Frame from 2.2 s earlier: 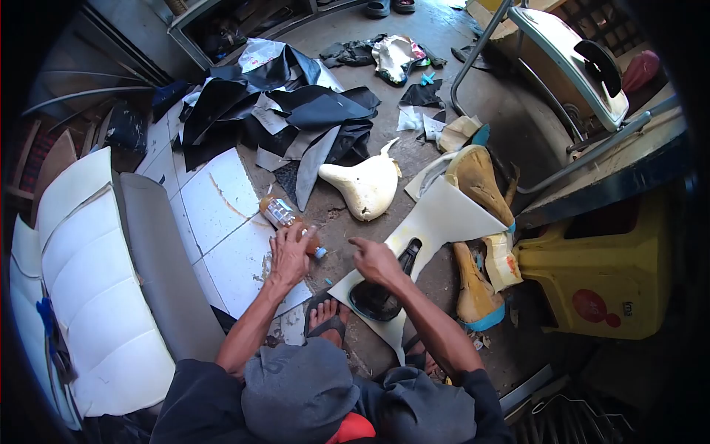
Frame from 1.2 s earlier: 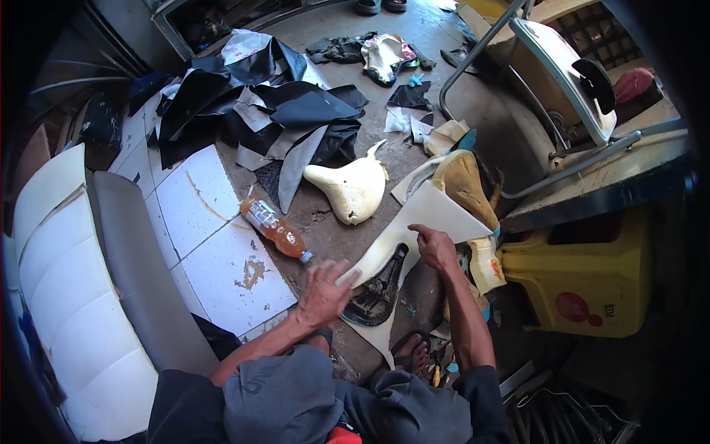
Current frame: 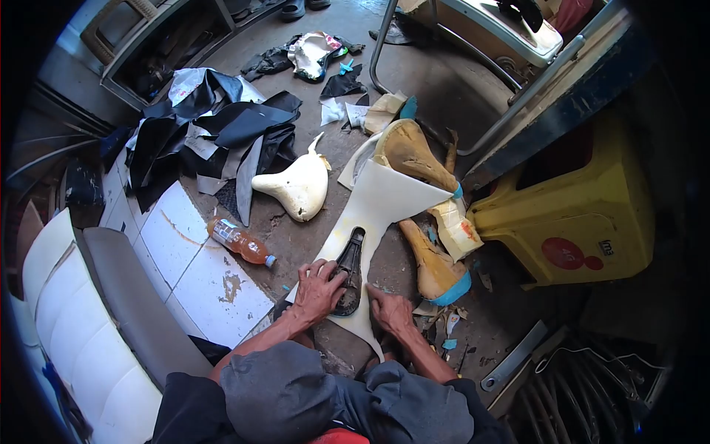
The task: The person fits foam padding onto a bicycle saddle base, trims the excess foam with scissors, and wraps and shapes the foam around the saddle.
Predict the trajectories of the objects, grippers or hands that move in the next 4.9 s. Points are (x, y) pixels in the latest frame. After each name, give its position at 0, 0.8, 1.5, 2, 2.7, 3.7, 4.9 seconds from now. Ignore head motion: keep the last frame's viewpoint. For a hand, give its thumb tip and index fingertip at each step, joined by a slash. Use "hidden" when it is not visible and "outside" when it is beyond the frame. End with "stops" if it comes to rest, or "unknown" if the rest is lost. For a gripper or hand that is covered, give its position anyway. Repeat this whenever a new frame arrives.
black bicycle saddle base with white foam padding: (348, 277) (341, 279) (341, 275) (344, 261) (337, 250) (330, 261) (323, 260)
left hand: (342, 289)/(345, 273) (335, 267)/(338, 261) (328, 270)/(337, 263) (328, 270)/(335, 259) (327, 258)/(321, 244) (331, 270)/(341, 252) (329, 251)/(331, 234)
right hand: (377, 303)/(367, 286) (360, 274)/(370, 268) (354, 278)/(359, 262) (360, 275)/(362, 256) (357, 273)/(359, 255) (336, 288)/(343, 255) (336, 273)/(337, 256)

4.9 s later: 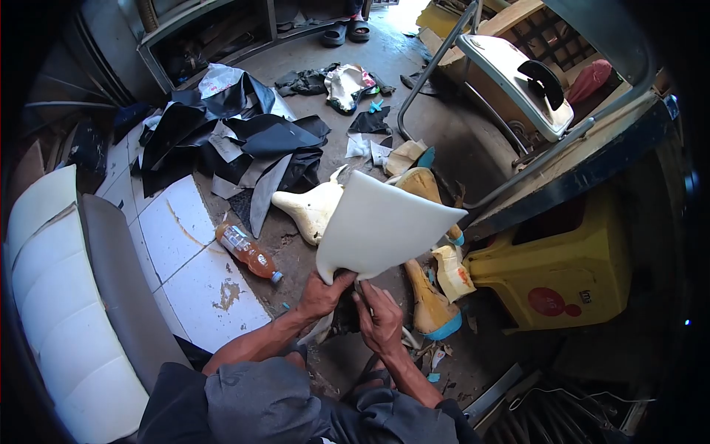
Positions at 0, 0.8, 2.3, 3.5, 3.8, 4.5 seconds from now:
black bicycle saddle base with white foam padding: (348, 283) (344, 284) (318, 283) (327, 277) (324, 269) (325, 263)
left hand: (356, 276)/(357, 261) (314, 249)/(343, 243) (289, 223)/(294, 220) (290, 222)/(298, 222) (282, 224)/(291, 220) (278, 214)/(292, 219)
right hand: (358, 297)/(363, 281) (357, 304)/(359, 292) (422, 301)/(415, 271) (396, 308)/(389, 263) (413, 301)/(373, 266) (411, 282)/(371, 264)

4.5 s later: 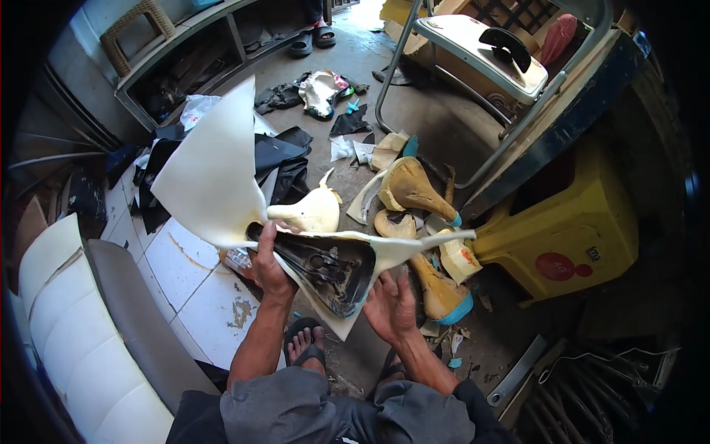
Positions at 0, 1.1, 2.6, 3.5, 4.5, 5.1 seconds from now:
black bicycle saddle base with white foam padding: (319, 264) (309, 247) (339, 260) (334, 274) (350, 265) (294, 237)
left hand: (267, 225)/(281, 228) (252, 214)/(264, 211) (284, 222)/(296, 210) (273, 222)/(289, 223) (322, 237)/(347, 233) (245, 227)/(274, 213)
right hand: (406, 269)/(367, 258) (355, 311)/(355, 298) (422, 254)/(394, 237) (384, 264)/(388, 253) (384, 270)/(397, 246) (463, 367)/(469, 364)

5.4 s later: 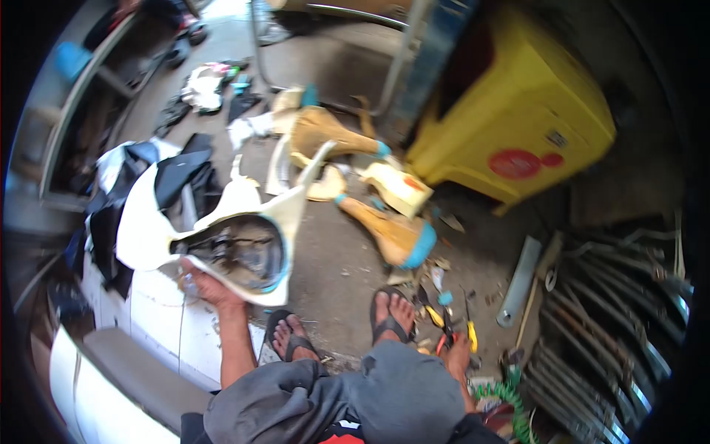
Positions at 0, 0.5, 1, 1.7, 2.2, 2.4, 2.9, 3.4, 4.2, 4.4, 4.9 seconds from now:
black bicycle saddle base with white foam padding: (233, 249) (214, 249) (191, 269) (205, 268) (206, 270) (187, 270) (221, 273) (223, 276) (221, 281) (228, 283) (230, 281)
orange-handled scissors: (447, 336) (392, 311) (279, 279) (290, 276) (300, 279) (307, 294) (297, 277) (301, 275) (302, 276) (295, 281) (303, 280)
left hand: (184, 261)/(199, 235) (166, 272)/(184, 238) (151, 303)/(161, 259) (157, 289)/(175, 255) (156, 286)/(174, 256) (146, 292)/(160, 260) (168, 282)/(190, 250) (167, 273)/(191, 244) (170, 268)/(200, 239) (183, 265)/(210, 243) (198, 266)/(221, 254)
right hand: (443, 341)/(457, 335) (383, 315)/(407, 295) (275, 295)/(288, 268) (287, 298)/(302, 267) (301, 301)/(315, 276) (305, 311)/(320, 287) (290, 290)/(302, 266) (304, 302)/(314, 267) (316, 305)/(321, 269) (310, 305)/(312, 267) (318, 303)/(319, 267)

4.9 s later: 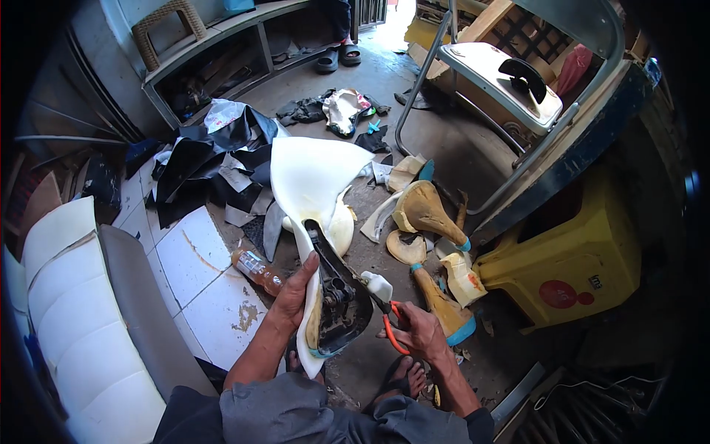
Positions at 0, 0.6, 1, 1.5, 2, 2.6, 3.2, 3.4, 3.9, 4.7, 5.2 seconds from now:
black bicycle saddle base with white foam padding: (331, 282) (341, 284) (345, 282) (319, 273) (318, 265) (321, 267) (311, 265) (309, 265) (312, 263) (297, 262) (318, 271)
orange-handled scissors: (387, 312) (384, 311) (382, 306) (373, 327) (345, 308) (373, 305) (349, 319) (347, 320) (356, 323) (391, 347) (369, 344)
long white foam offcut: hidden hidden hidden (385, 299) (354, 284) (376, 252) (347, 267) (346, 268) (353, 275) (333, 274) (339, 294)
left hand: (312, 255)/(334, 257) (325, 259)/(347, 265) (334, 263)/(355, 269) (290, 234)/(316, 232) (287, 240)/(317, 233) (287, 242)/(320, 232) (277, 243)/(313, 237) (276, 246)/(310, 237) (274, 245)/(296, 243) (258, 235)/(295, 223) (281, 237)/(312, 229)
right hand: (380, 337)/(395, 309) (375, 334)/(395, 313) (377, 326)/(394, 308) (371, 353)/(390, 316) (351, 321)/(364, 300) (365, 306)/(381, 289) (349, 339)/(370, 312) (348, 336)/(370, 315) (349, 342)/(372, 318) (399, 356)/(409, 349) (364, 305)/(351, 286)

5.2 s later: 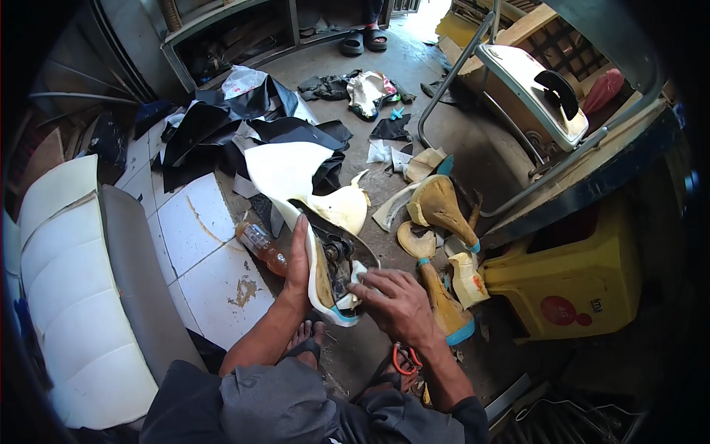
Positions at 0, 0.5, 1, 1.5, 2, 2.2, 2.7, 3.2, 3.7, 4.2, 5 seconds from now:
black bicycle saddle base with white foam padding: (331, 255) (322, 256) (324, 249) (322, 246) (326, 251) (324, 252) (340, 262) (355, 268) (332, 275) (334, 279) (315, 267)
long white foam offcut: (355, 284) (462, 262) (476, 261) stops
left hand: (297, 215)/(330, 211) (282, 215)/(317, 211) (290, 225)/(312, 224) (279, 218)/(310, 212) (277, 220)/(313, 208) (276, 224)/(310, 213) (306, 232)/(343, 226) (313, 237)/(368, 232) (319, 217)/(322, 209) (310, 214)/(320, 200) (285, 198)/(304, 198)
right hand: (376, 297)/(367, 276) (450, 281)/(471, 268) (342, 296)/(368, 261) (382, 278)/(408, 251) (366, 301)/(400, 254) (399, 282)/(417, 256) (347, 310)/(372, 258) (398, 285)/(405, 259) (369, 304)/(371, 284) (375, 304)/(374, 286) (333, 334)/(345, 293)

